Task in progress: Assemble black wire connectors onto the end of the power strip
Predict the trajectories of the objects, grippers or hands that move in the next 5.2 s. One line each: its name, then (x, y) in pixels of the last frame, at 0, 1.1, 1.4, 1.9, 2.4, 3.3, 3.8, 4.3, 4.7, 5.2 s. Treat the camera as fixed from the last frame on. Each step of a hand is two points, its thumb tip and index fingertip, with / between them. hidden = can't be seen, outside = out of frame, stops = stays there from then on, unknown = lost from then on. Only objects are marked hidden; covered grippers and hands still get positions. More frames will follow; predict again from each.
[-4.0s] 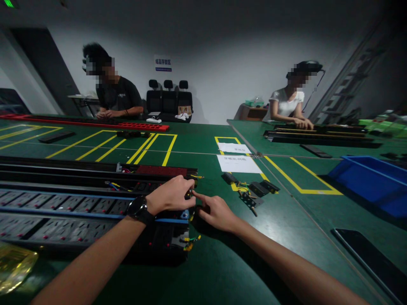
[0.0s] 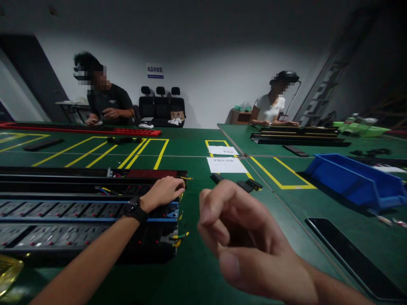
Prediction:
short yellow-green wire: hidden (181, 196) (180, 198) (180, 197) (180, 196) (182, 196) (182, 195) (180, 195) (180, 195) (181, 183)
right hand: (211, 291)/(203, 235) (206, 239)/(203, 237) (206, 240)/(203, 237) (206, 242)/(202, 236) (206, 236)/(201, 227) (245, 188)/(239, 183) (225, 199)/(220, 197) (221, 202)/(216, 202) (215, 201)/(209, 199) (188, 187)/(187, 184)

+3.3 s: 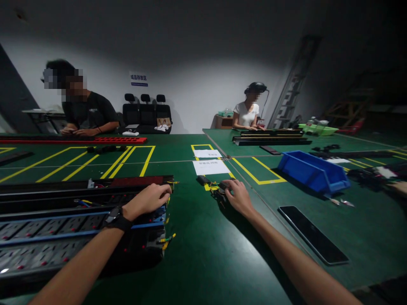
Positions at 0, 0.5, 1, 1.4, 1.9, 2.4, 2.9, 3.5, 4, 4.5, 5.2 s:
short yellow-green wire: (169, 201) (168, 201) (167, 200) (166, 200) (167, 188) (167, 199) stops
left hand: (169, 195)/(171, 197) (169, 193)/(171, 196) (166, 189)/(170, 191) (167, 191)/(171, 194) (165, 194)/(165, 196) (161, 196)/(162, 199) (163, 197)/(164, 198) (164, 197)/(166, 197) (166, 196)/(169, 195) (168, 195)/(167, 197) (165, 194)/(164, 197)
right hand: (227, 188)/(222, 183) (210, 200)/(205, 199) (206, 203)/(201, 203) (200, 203)/(195, 201) (174, 191)/(173, 189) (180, 200)/(174, 196) (176, 206)/(168, 197) (175, 207)/(166, 197) (181, 198)/(174, 189) (181, 199)/(175, 194) (182, 201)/(176, 196)

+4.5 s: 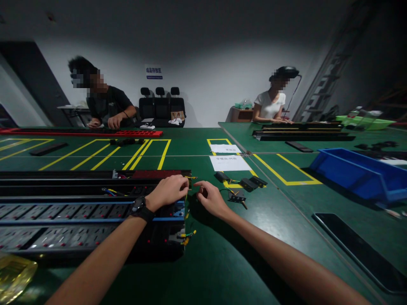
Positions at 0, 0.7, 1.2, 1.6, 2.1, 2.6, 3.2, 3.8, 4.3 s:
right hand: (199, 194)/(193, 188) (200, 196)/(193, 190) (200, 196)/(193, 191) (201, 197)/(193, 192) (197, 200)/(187, 190) (197, 201)/(189, 194) (198, 200)/(189, 193) (198, 200)/(191, 197) (198, 199)/(189, 190)

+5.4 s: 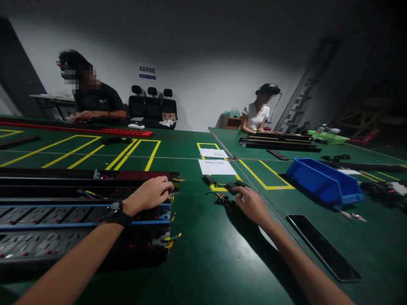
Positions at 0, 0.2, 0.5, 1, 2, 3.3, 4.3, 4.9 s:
short yellow-green wire: (213, 193) (213, 193) (213, 193) (213, 193) (229, 201) (213, 215) (211, 214) (219, 210)
right hand: (238, 196)/(231, 192) (233, 199)/(224, 194) (230, 201)/(219, 195) (226, 199)/(220, 197) (233, 199)/(231, 201) (221, 206)/(228, 213) (215, 212)/(221, 219) (213, 213)/(220, 220)

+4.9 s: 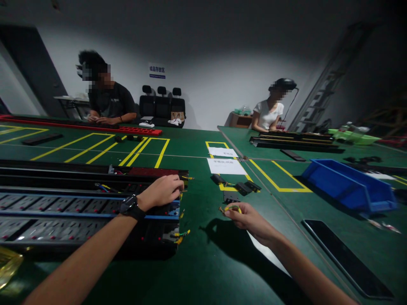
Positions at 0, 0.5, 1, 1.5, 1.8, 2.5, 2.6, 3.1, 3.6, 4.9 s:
short yellow-green wire: (229, 208) (219, 218) (217, 215) (217, 217) (217, 217) (217, 224) hidden hidden hidden (181, 212)
left hand: (178, 189)/(181, 192) (178, 189)/(181, 192) (183, 191)/(185, 193) (200, 206)/(197, 211) (200, 207)/(198, 209) (213, 222)/(206, 223) (213, 223)/(206, 223) (214, 225)/(208, 224) (212, 225)/(208, 225) (180, 201)/(181, 206)
right hand: (222, 212)/(229, 218) (220, 213)/(224, 220) (218, 215)/(223, 222) (218, 215)/(223, 222) (217, 215)/(223, 223) (215, 226)/(220, 231) (215, 226)/(220, 231) (215, 226)/(220, 232) (215, 226)/(222, 232) (215, 223)/(216, 228)

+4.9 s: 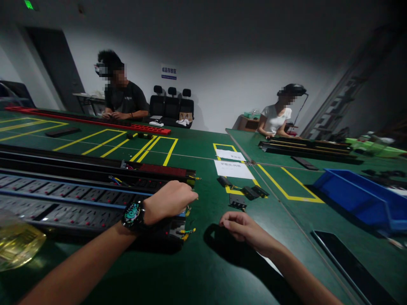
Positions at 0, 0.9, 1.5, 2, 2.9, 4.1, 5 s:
short yellow-green wire: (188, 209) (191, 209) (191, 210) (190, 213) (191, 209) (188, 215) (191, 222)
left hand: (188, 199)/(188, 204) (186, 207)/(188, 209) (185, 204)/(188, 209) (192, 209)/(189, 209) (191, 193)/(181, 199) (203, 203)/(197, 205) (186, 215)/(188, 219)
right hand: (222, 223)/(222, 228) (222, 223)/(221, 229) (222, 224)/(221, 229) (222, 224)/(221, 229) (247, 193)/(243, 205) (214, 229)/(218, 236) (200, 234)/(194, 233)

